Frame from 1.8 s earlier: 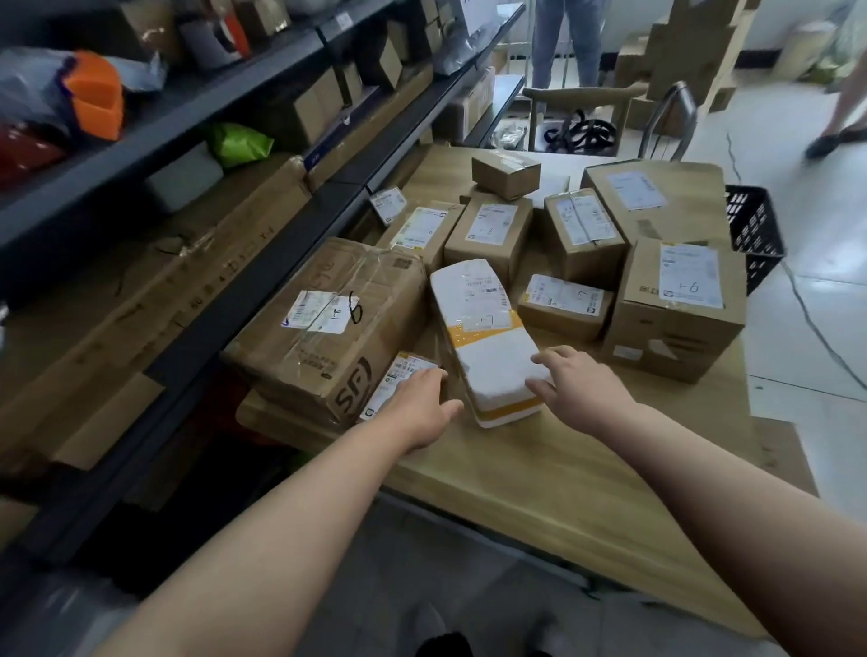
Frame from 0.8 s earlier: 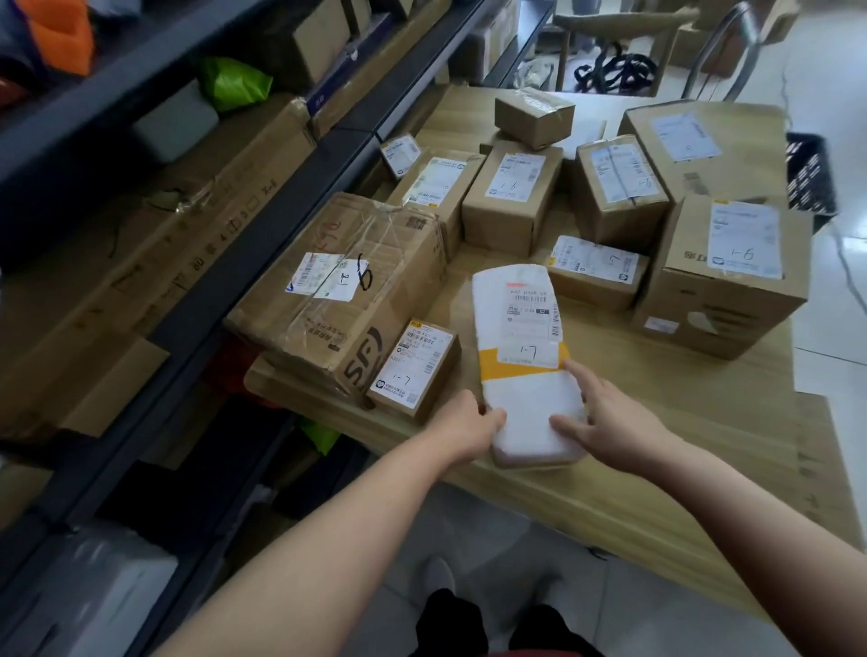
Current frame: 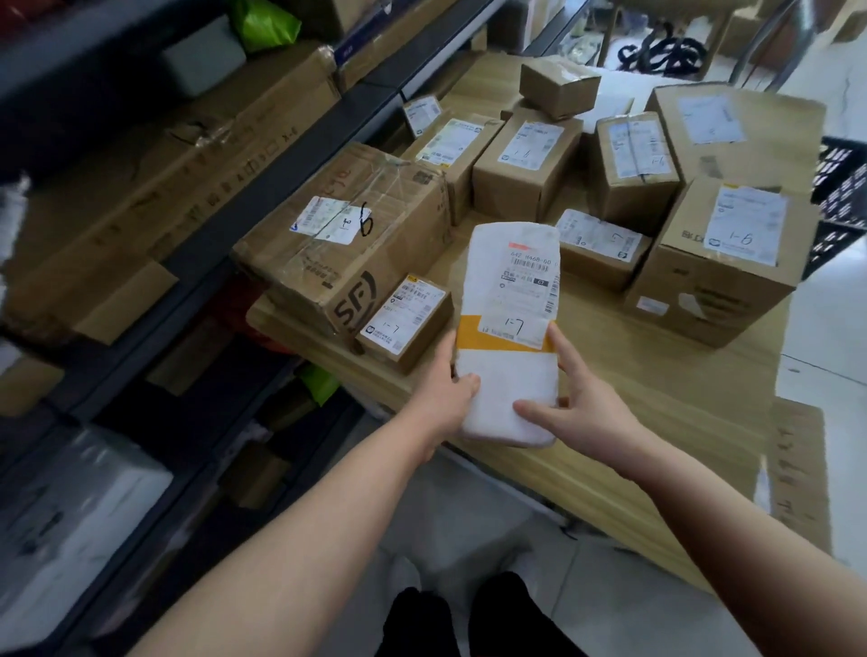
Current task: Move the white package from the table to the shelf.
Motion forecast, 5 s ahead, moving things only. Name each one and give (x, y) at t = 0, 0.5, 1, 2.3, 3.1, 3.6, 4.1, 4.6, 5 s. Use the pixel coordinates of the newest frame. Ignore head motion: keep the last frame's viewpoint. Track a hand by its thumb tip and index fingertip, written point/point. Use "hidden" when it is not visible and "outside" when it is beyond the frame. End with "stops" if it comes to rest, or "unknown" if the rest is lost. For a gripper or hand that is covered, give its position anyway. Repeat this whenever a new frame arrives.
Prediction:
long white foam package with yellow band: (508, 333) (367, 438) outside hidden hidden hidden hidden hidden hidden
left hand: (472, 377)/(461, 324) (334, 526)/(302, 461) outside unknown
right hand: (514, 406)/(549, 318) (387, 553)/(393, 433) outside unknown

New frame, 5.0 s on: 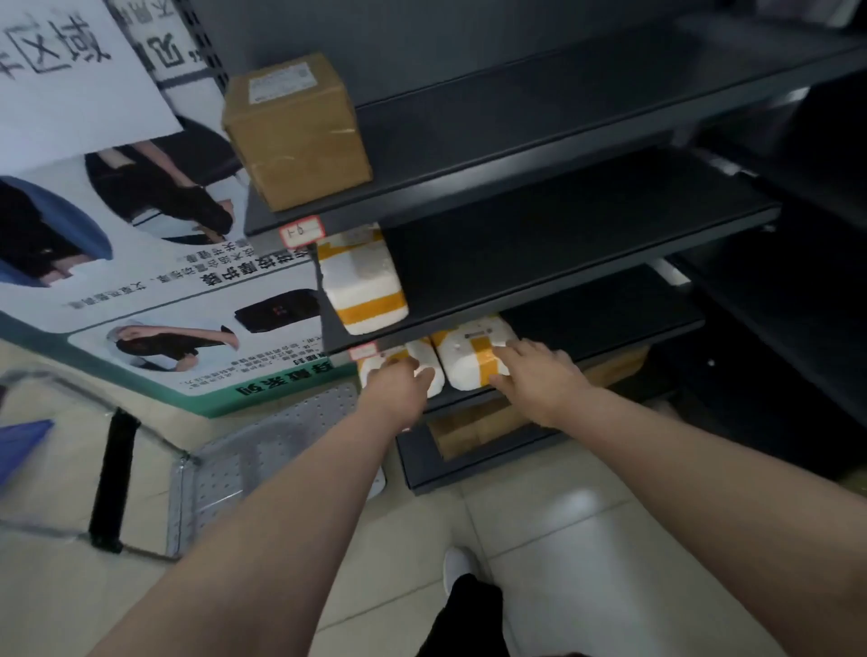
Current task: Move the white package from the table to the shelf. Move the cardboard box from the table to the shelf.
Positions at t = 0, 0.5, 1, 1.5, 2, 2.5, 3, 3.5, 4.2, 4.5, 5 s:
left hand: (427, 369)/(414, 366) (841, 508)/(808, 471) outside unknown
right hand: (490, 372)/(494, 347) outside outside unknown

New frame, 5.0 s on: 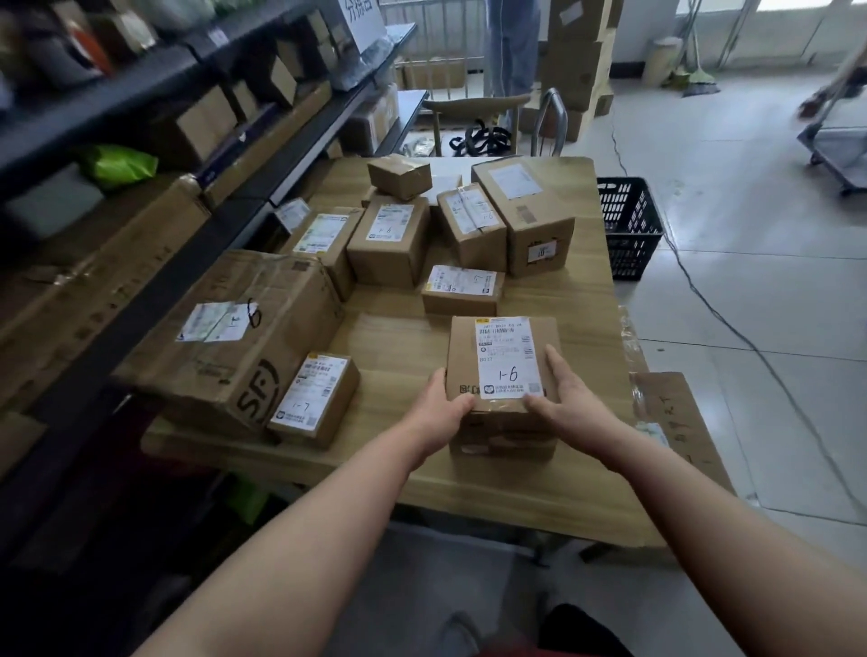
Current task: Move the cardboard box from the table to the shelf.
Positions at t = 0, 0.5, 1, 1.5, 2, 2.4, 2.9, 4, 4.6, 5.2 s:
cardboard box labeled 1-6: (503, 382) (492, 383) (349, 569) hidden hidden hidden hidden hidden hidden hidden
left hand: (470, 395)/(457, 369) (462, 412)/(430, 373) outside/(255, 646) unknown
right hand: (520, 395)/(547, 340) (527, 397)/(524, 342) (387, 559)/(338, 494) unknown

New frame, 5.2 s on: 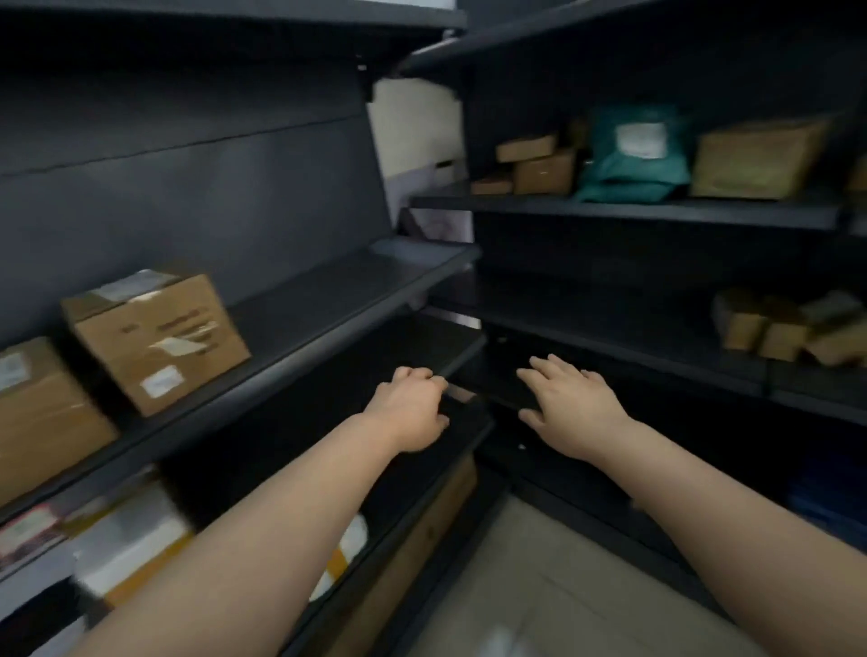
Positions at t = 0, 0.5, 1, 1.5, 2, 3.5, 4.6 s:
left hand: (447, 417)/(447, 379) outside unknown
right hand: (517, 405)/(516, 361) outside unknown

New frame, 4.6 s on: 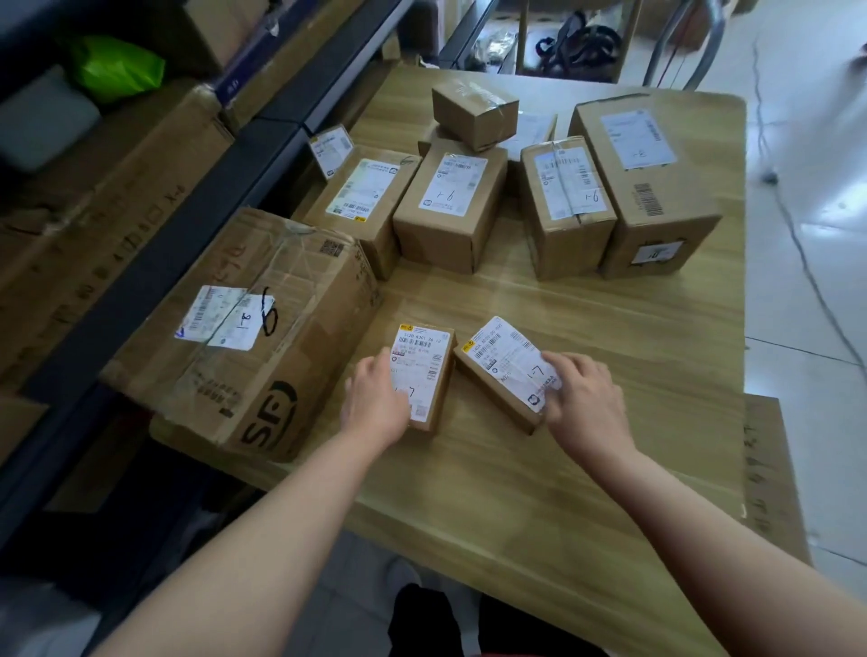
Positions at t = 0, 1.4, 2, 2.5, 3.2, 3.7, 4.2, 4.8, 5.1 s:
small cardboard box labeled 1-7: (419, 375) (384, 413) outside hidden hidden hidden hidden hidden hidden
small cardboard box with white label: (508, 371) (473, 405) outside outside hidden hidden hidden hidden hidden
left hand: (397, 387)/(383, 343) (376, 443)/(339, 397) outside unknown
right hand: (547, 387)/(544, 349) (488, 415)/(488, 354) outside/(172, 655) outside unknown

